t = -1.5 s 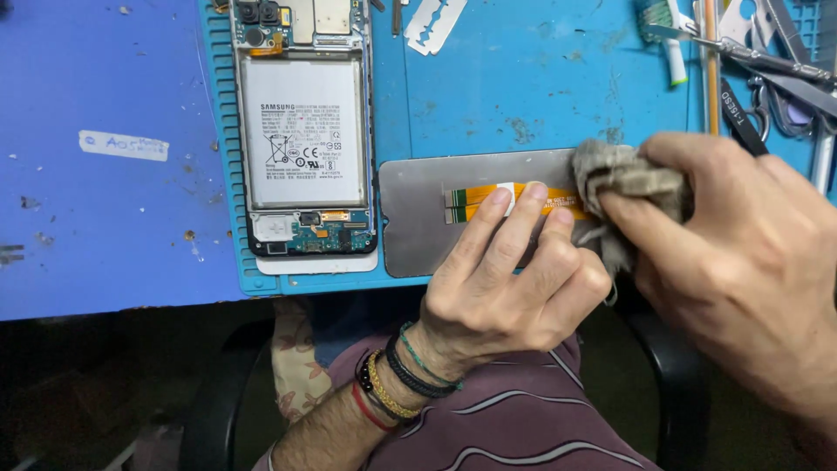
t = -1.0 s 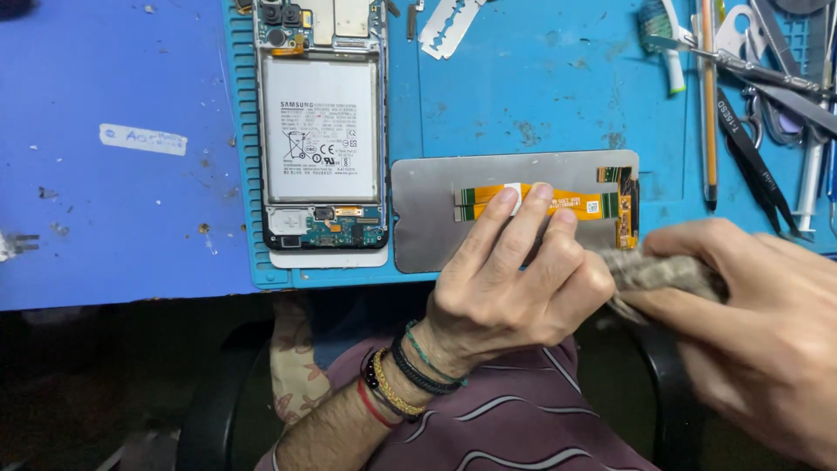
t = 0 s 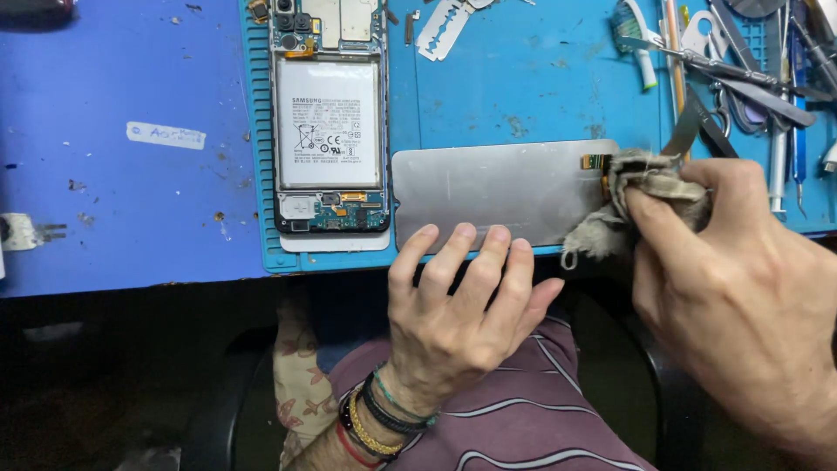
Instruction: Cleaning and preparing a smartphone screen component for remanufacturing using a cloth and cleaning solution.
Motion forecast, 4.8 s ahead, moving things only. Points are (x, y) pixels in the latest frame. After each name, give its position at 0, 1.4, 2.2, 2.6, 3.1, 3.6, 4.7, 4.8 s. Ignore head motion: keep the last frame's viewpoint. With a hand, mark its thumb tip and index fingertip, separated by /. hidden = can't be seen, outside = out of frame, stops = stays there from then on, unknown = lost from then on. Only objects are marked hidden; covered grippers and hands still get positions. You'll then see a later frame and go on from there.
gray cleaning cloth: (647, 196) (694, 221) (573, 222) (573, 181) (577, 184) (585, 186) (650, 318) (737, 293)
left hand: (549, 272)/(523, 242) (634, 258)/(619, 160) (515, 252)/(520, 219) (512, 253)/(526, 221) (518, 247)/(525, 214) (520, 258)/(533, 218) (524, 261)/(548, 229) (530, 262)/(555, 230)
right hand: (663, 225)/(639, 178) (684, 263)/(678, 232) (580, 277)/(570, 220) (552, 214)/(577, 177) (583, 216)/(583, 167) (592, 216)/(588, 171) (670, 378)/(632, 329) (742, 355)/(723, 315)

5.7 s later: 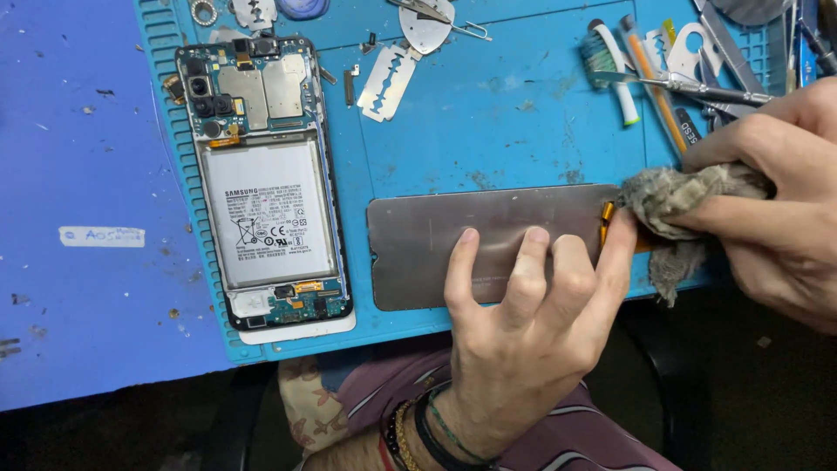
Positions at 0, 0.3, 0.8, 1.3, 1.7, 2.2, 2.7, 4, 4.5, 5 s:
gray cleaning cloth: (680, 203) (636, 202) (634, 235) (582, 228) (576, 211) (524, 224) (567, 227) (502, 245) (559, 278) (629, 299)
phone screen panel with orange flex cable: (494, 245) (494, 240) (503, 241) (509, 246) (506, 242) (506, 242) (506, 241) (505, 230) stops
left hand: (600, 254)/(621, 217) (590, 261)/(606, 229) (574, 322)/(583, 297) (530, 310)/(532, 312) (530, 310)/(531, 306) (526, 325)/(525, 315) (524, 318)/(527, 306) (514, 335)/(530, 321) (503, 338)/(513, 350) (505, 345)/(494, 375)
right hand: (715, 207)/(667, 215) (663, 215)/(623, 206) (663, 247)/(620, 238) (605, 242)/(569, 217) (600, 225)/(571, 210) (538, 260)/(513, 217) (600, 242)/(552, 222) (530, 281)/(510, 249) (594, 330)/(552, 281) (648, 334)/(612, 309)

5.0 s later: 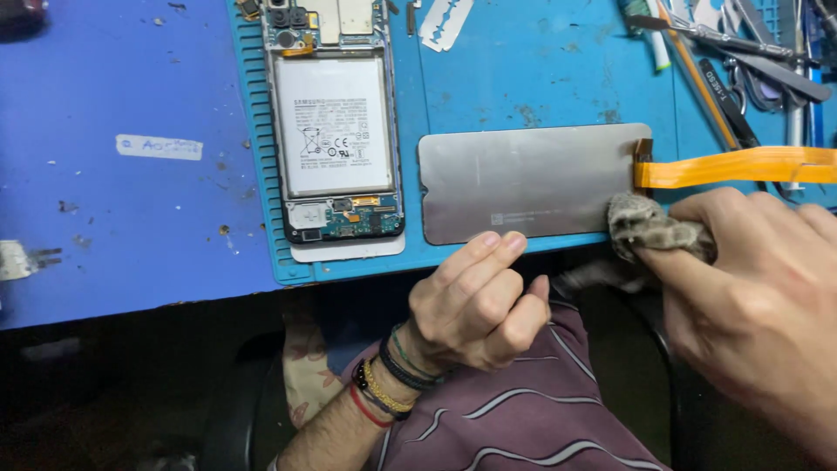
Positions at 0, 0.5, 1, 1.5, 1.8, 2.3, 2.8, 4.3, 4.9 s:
gray cleaning cloth: (654, 232) (576, 228) (678, 217) (682, 204) (684, 212) (607, 225) (514, 235) (614, 160) (522, 205)
phone screen panel with orange flex cable: (536, 184) (535, 180) (566, 166) (580, 171) (579, 180) (573, 176) (581, 169) (583, 182) (573, 186)
left hand: (543, 270)/(536, 295) (543, 269)/(534, 292) (488, 250)/(485, 262) (521, 256)/(479, 220) (510, 259)/(487, 246) (523, 258)/(471, 246) (515, 246)/(471, 240) (496, 263)/(495, 258) (485, 254)/(485, 264)
right hand: (673, 263)/(639, 242) (598, 250)/(579, 232) (685, 245)/(656, 221) (683, 232)/(658, 210) (697, 248)/(666, 213) (624, 263)/(592, 229) (518, 272)/(512, 239) (629, 180)/(599, 165) (545, 226)/(515, 206)

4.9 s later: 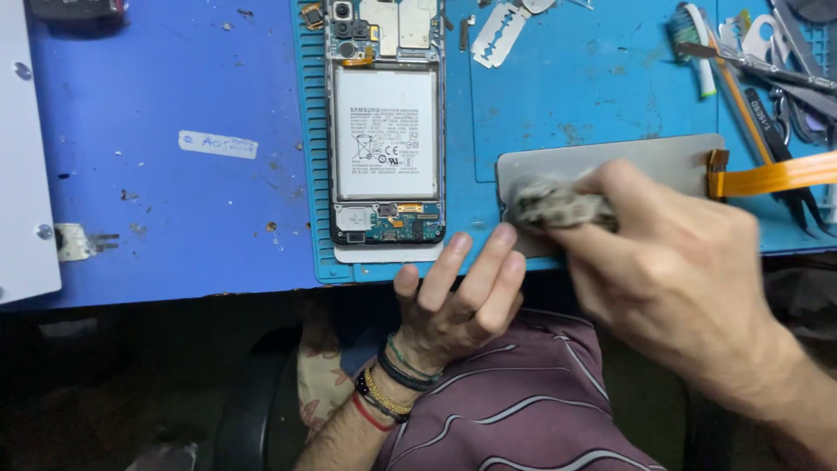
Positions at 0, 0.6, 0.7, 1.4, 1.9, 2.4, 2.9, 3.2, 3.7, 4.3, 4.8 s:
gray cleaning cloth: (560, 209) (561, 166) (543, 180) (534, 179) (557, 226) (533, 187) (625, 166) (566, 170) (541, 211) (614, 271) (628, 272)
left hand: (514, 256)/(518, 265) (521, 245)/(525, 260) (522, 250)/(525, 262) (523, 260)/(528, 257) (521, 252)/(528, 268) (524, 264)/(523, 272) (522, 277)/(524, 273) (520, 279)/(520, 271) (511, 266)/(520, 270) (523, 280)/(526, 295) (512, 271)/(531, 257)
right hand: (581, 232)/(554, 210) (580, 177)/(558, 171) (561, 205)/(543, 198) (548, 200)/(528, 181) (581, 251)/(551, 232) (551, 225)/(548, 205) (651, 185)/(634, 153) (581, 198)/(572, 162) (560, 252)/(566, 247) (633, 299)/(615, 270) (648, 299)/(633, 279)

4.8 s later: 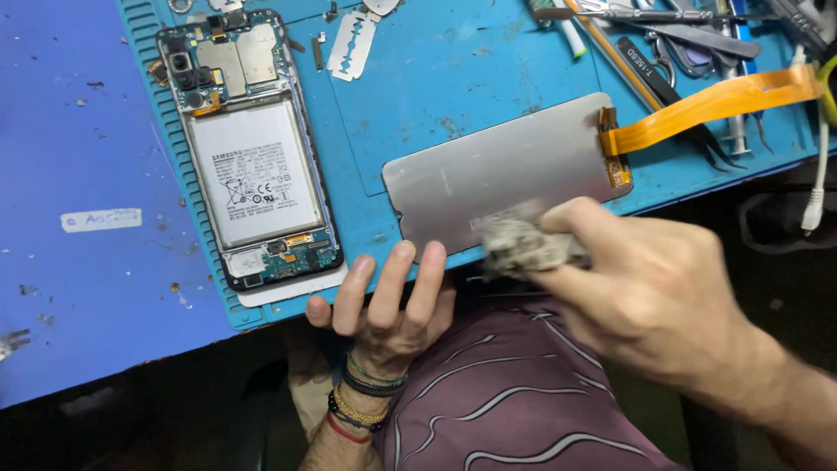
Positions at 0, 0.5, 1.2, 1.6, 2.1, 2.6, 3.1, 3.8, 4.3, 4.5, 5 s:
gray cleaning cloth: (530, 247) (662, 213) (675, 225) (587, 298) (661, 212) (577, 213) (516, 301) (615, 346) outside outside outside
metal craft knife with round handle: (654, 16) (654, 16) (654, 16) (654, 16) (654, 16) (654, 16) (654, 16) (654, 16) (654, 16) (654, 16) (627, 20)
left hand: (436, 265)/(442, 250) (427, 251)/(445, 253) (428, 252)/(448, 249) (424, 252)/(447, 247) (452, 274)/(438, 277) (442, 271)/(427, 290) (459, 282)/(425, 316) (466, 289)/(442, 287) (678, 216)/(716, 139) (748, 198)/outside (685, 208)/(682, 74)
right hand: (554, 270)/(535, 253) (669, 220)/(644, 218) (676, 248)/(663, 235) (619, 299)/(606, 292) (659, 236)/(643, 221) (586, 236)/(551, 218) (533, 315)/(502, 303) (655, 367)/(631, 358) outside outside (704, 30)/outside

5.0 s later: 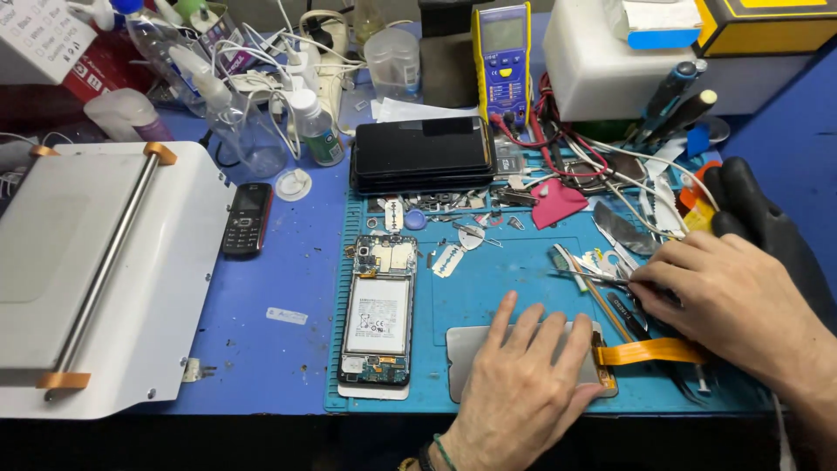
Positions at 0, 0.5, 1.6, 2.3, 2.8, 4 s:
gray cleaning cloth: (730, 254) (718, 267) stops
phone screen panel with orange flex cable: (530, 362) (530, 362) (519, 378) (533, 417) stops
metal craft knife with round handle: (615, 280) (785, 255) (776, 359) (777, 397) (728, 388) (752, 392)
left hand: (604, 391)/(588, 319) (598, 396)/(584, 320) (578, 355)/(584, 335) (589, 398)/(596, 377) (586, 395)/(589, 375) (580, 393)/(584, 370)
right hand: (644, 297)/(646, 281) (806, 258)/(764, 259) (740, 357)/(724, 354) (745, 393)/(707, 374) (692, 384)/(674, 368) (697, 382)/(686, 384)

